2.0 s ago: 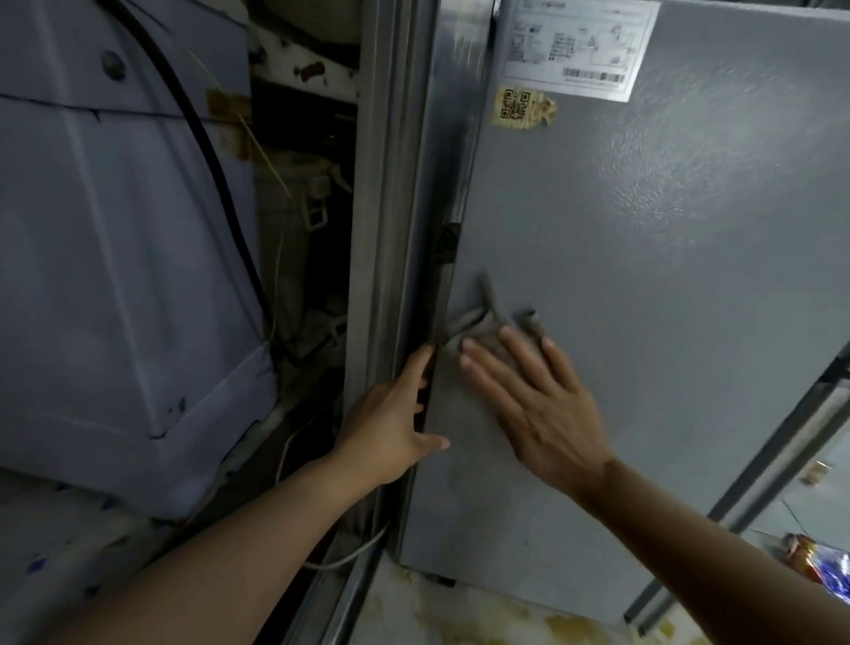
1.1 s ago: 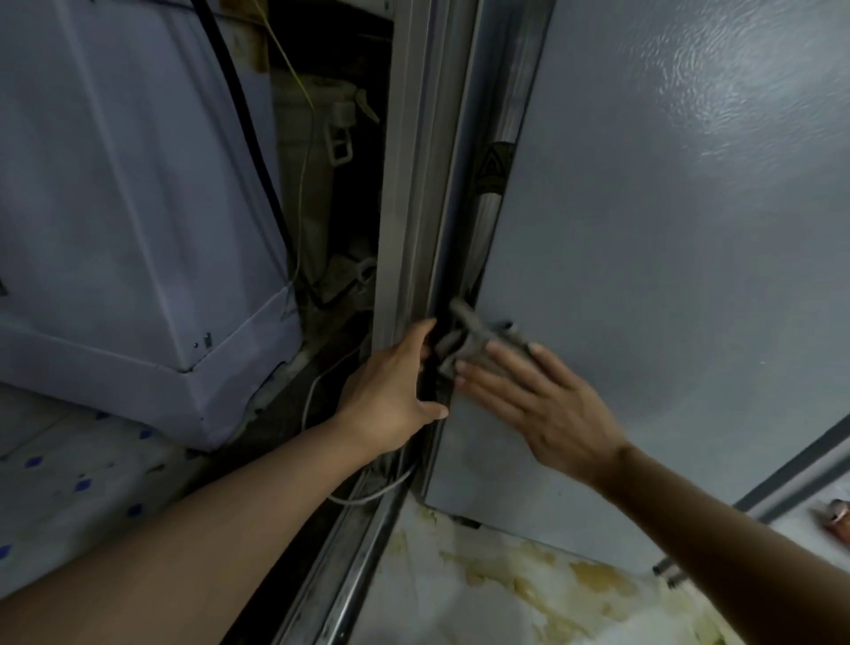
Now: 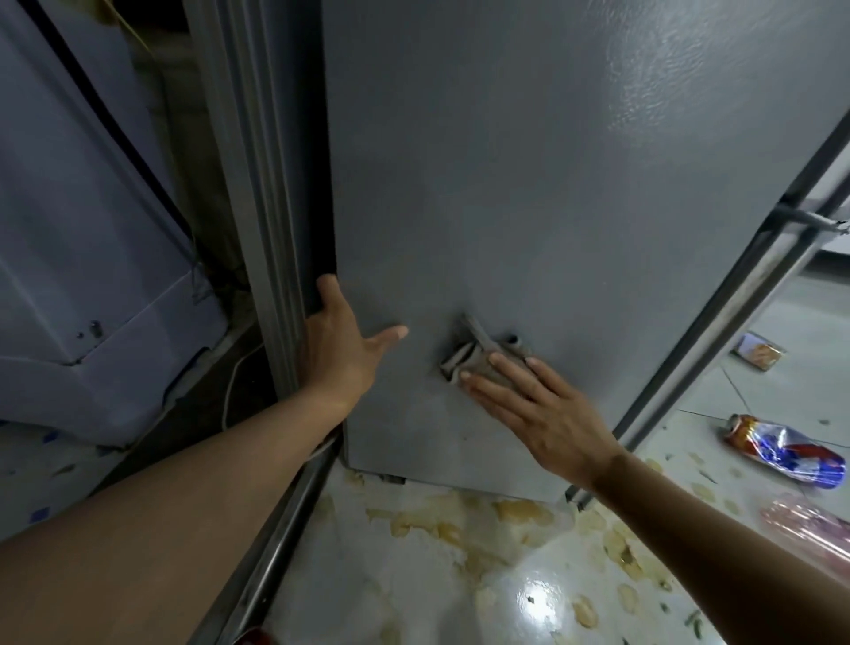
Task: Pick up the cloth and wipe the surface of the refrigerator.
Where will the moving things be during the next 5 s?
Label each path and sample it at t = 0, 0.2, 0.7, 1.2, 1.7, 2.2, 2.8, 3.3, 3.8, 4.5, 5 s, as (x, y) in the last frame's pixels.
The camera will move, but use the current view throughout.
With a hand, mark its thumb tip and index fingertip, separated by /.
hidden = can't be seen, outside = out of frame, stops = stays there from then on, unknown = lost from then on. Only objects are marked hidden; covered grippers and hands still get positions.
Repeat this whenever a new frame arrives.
gray cleaning cloth: (483, 362) (569, 265) (640, 314) (656, 378) (608, 440) (597, 409) (503, 401) (446, 390) (392, 386) (361, 414) (354, 464)
left hand: (405, 323)/(346, 290) (405, 323)/(350, 289) (402, 324)/(345, 292) (402, 324)/(346, 293) (402, 345)/(350, 306) (385, 369)/(347, 342) (382, 371)/(344, 349) (358, 391)/(342, 346) (328, 404)/(325, 353) (297, 426)/(307, 384) (303, 434)/(315, 396)
right hand: (519, 406)/(470, 379) (588, 325)/(550, 279) (630, 361)/(618, 309) (635, 399)/(648, 360) (594, 475)/(589, 432) (582, 426)/(591, 401) (495, 430)/(474, 400) (447, 420)/(419, 394) (402, 426)/(371, 404) (381, 454)/(358, 436) (394, 486)/(354, 473)

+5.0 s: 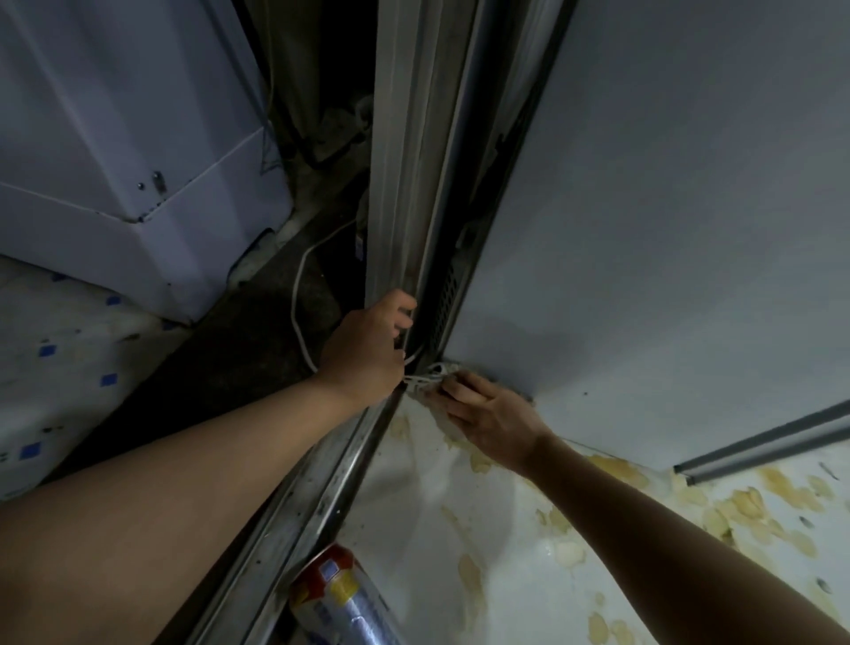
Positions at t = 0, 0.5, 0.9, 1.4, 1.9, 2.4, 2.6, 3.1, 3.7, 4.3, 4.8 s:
gray cleaning cloth: (438, 387) (492, 389) (557, 346) (572, 379) (583, 432) (616, 430) (602, 444) (749, 423) (666, 462) outside (757, 521)
left hand: (397, 349)/(415, 306) (463, 348)/(447, 312) (490, 337)/(451, 313) (487, 334)/(449, 310) (483, 358)/(450, 325) (554, 395)/(597, 376) (553, 397)/(599, 376) (611, 399)/(653, 393) (607, 406)/(635, 392) (763, 410)/(829, 382) (747, 452)/(836, 425)
right hand: (482, 419)/(438, 397) (536, 431)/(498, 401) (600, 386)/(561, 356) (618, 422)/(578, 396) (652, 494)/(608, 469) (657, 479)/(613, 454) (651, 491)/(597, 464) (745, 457)/(724, 429) (678, 498)/(663, 489) outside (785, 544)/(803, 517)

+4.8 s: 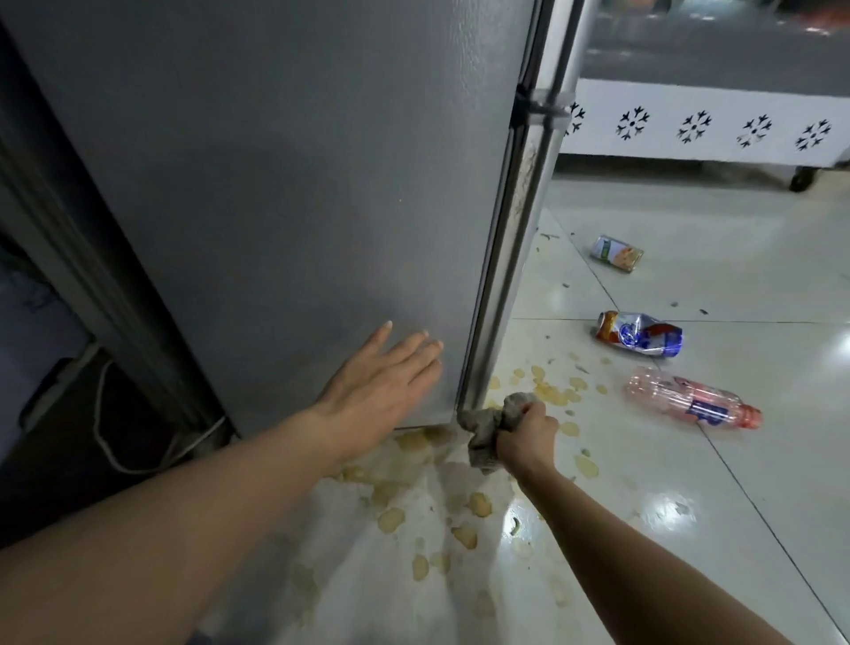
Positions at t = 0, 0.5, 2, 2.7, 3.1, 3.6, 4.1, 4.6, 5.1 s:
gray cleaning cloth: (494, 428) (455, 431) (523, 169) (545, 86) (554, 36) outside outside hidden hidden
left hand: (399, 385)/(445, 345) (399, 386)/(444, 357) (410, 204)/(460, 139) (431, 107)/outside outside outside outside unknown
right hand: (508, 436)/(522, 411) (471, 428)/(484, 403) (544, 128)/(564, 118) (538, 88)/(603, 10) (555, 6)/outside outside outside unknown

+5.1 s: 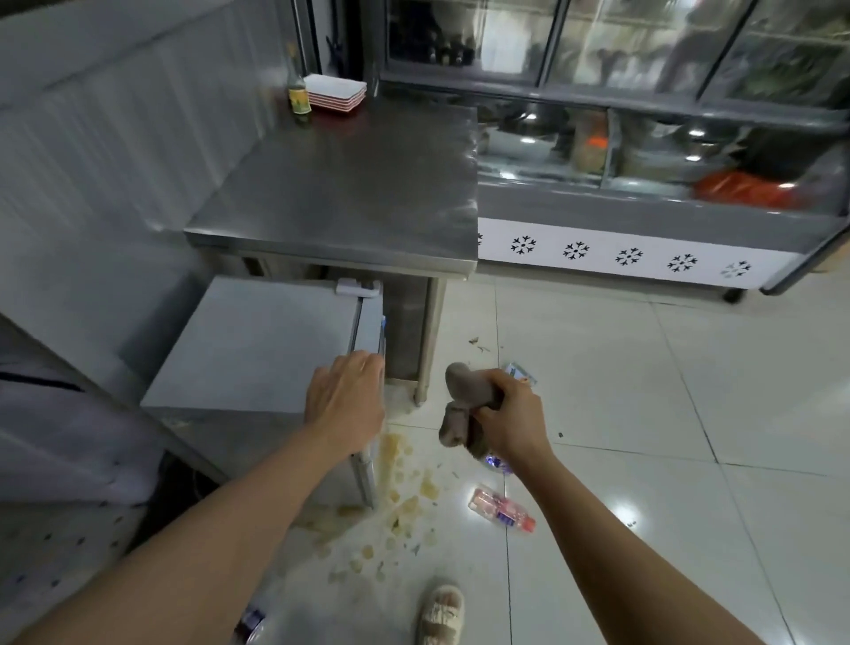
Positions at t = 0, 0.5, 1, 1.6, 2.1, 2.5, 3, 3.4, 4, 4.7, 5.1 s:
gray cleaning cloth: (466, 407) (461, 336) (499, 332) (428, 352) (372, 395) (359, 396) (382, 325) (378, 307) (389, 328) (376, 366) (370, 373)
left hand: (375, 391)/(382, 359) (389, 347)/(380, 331) (449, 377)/(420, 358) (425, 416)/(384, 408) (401, 428)/(362, 425) (383, 441)/(355, 428) (375, 413)/(360, 402) (371, 408)/(359, 402) (381, 397)/(368, 388) (382, 412)/(370, 403) (375, 438)/(366, 424)
right hand: (489, 408)/(465, 379) (474, 329)/(451, 319) (506, 326)/(483, 318) (432, 349)/(412, 340) (383, 397)/(365, 395) (371, 408)/(356, 405) (387, 327)/(372, 317) (382, 325)/(379, 308) (388, 345)/(384, 325) (376, 383)/(381, 377) (371, 394)/(374, 387)

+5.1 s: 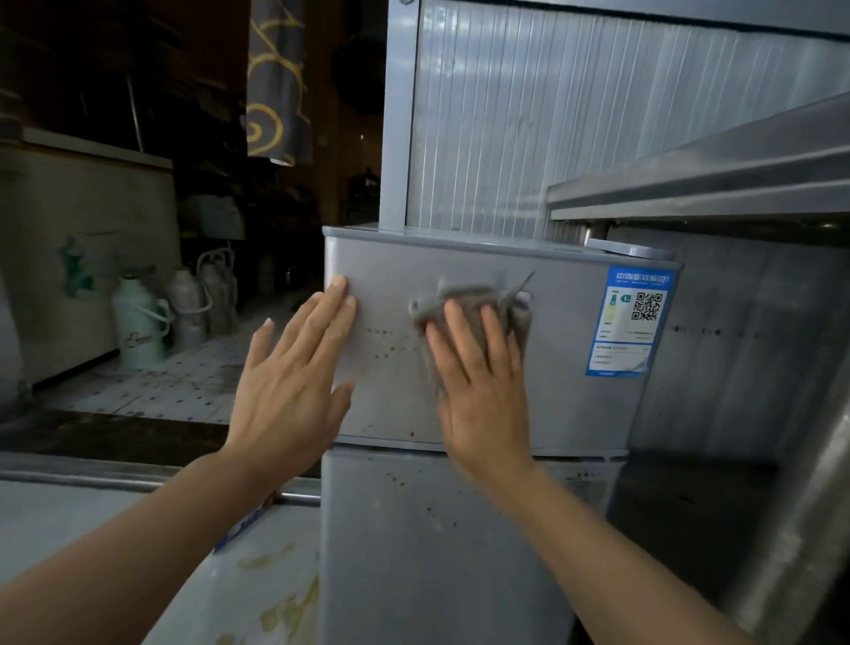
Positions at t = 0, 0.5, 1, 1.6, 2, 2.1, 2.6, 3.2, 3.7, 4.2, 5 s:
gray cleaning cloth: (469, 319) (416, 311) (340, 245) (329, 399) (373, 318) (369, 395) (422, 361) (620, 414) (618, 411) (606, 450) (550, 441)
left hand: (348, 384)/(346, 296) (339, 399)/(322, 304) (293, 405)/(267, 322) (260, 455)/(245, 379) (316, 441)/(297, 379) (318, 445)/(304, 383) (367, 455)/(329, 410) (363, 457)/(328, 422) (360, 435)/(333, 413) (357, 469)/(328, 433) (358, 469)/(332, 443)
right hand: (445, 376)/(437, 317) (400, 365)/(379, 306) (331, 302)/(313, 269) (324, 448)/(312, 434) (387, 367)/(346, 330) (388, 427)/(346, 394) (427, 408)/(402, 355) (611, 436)/(657, 399) (597, 430)/(654, 395) (583, 462)/(632, 425) (524, 465)/(547, 422)

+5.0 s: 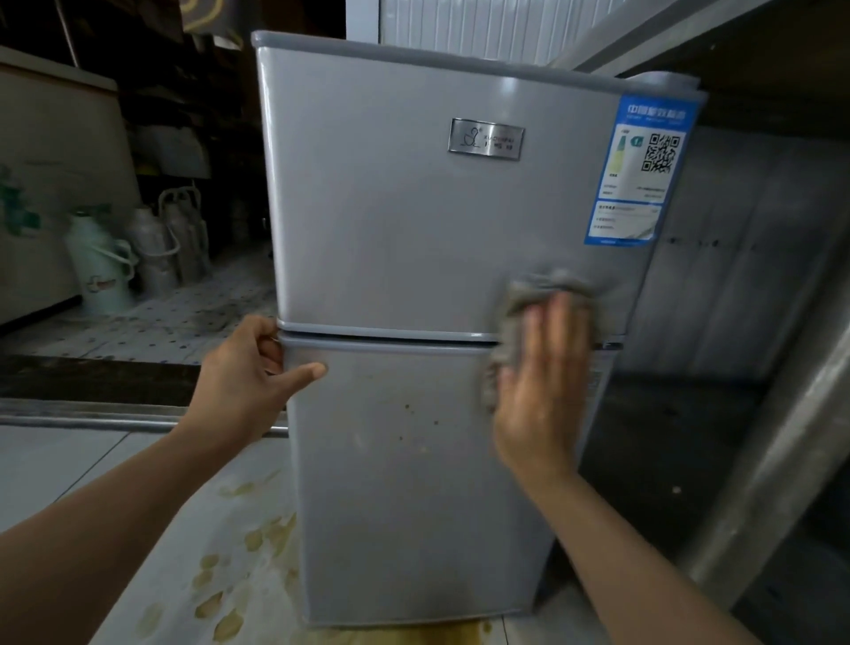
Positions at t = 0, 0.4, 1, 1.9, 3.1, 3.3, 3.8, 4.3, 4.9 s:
gray cleaning cloth: (542, 326) (472, 319) (354, 319) (361, 361) (513, 443) (546, 396) (551, 470) (503, 455) (411, 471)
left hand: (326, 366)/(293, 338) (328, 363)/(293, 336) (233, 410)/(241, 362) (295, 365)/(288, 347) (310, 377)/(291, 365) (313, 381)/(287, 362) (322, 403)/(289, 389) (318, 436)/(292, 415) (310, 467)/(297, 443)
right hand: (512, 353)/(538, 305) (425, 355)/(450, 303) (351, 376)/(314, 327) (382, 405)/(329, 371) (478, 487)/(505, 435) (509, 424)/(544, 377) (516, 481)/(572, 459) (468, 492)/(486, 449) (424, 515)/(379, 482)

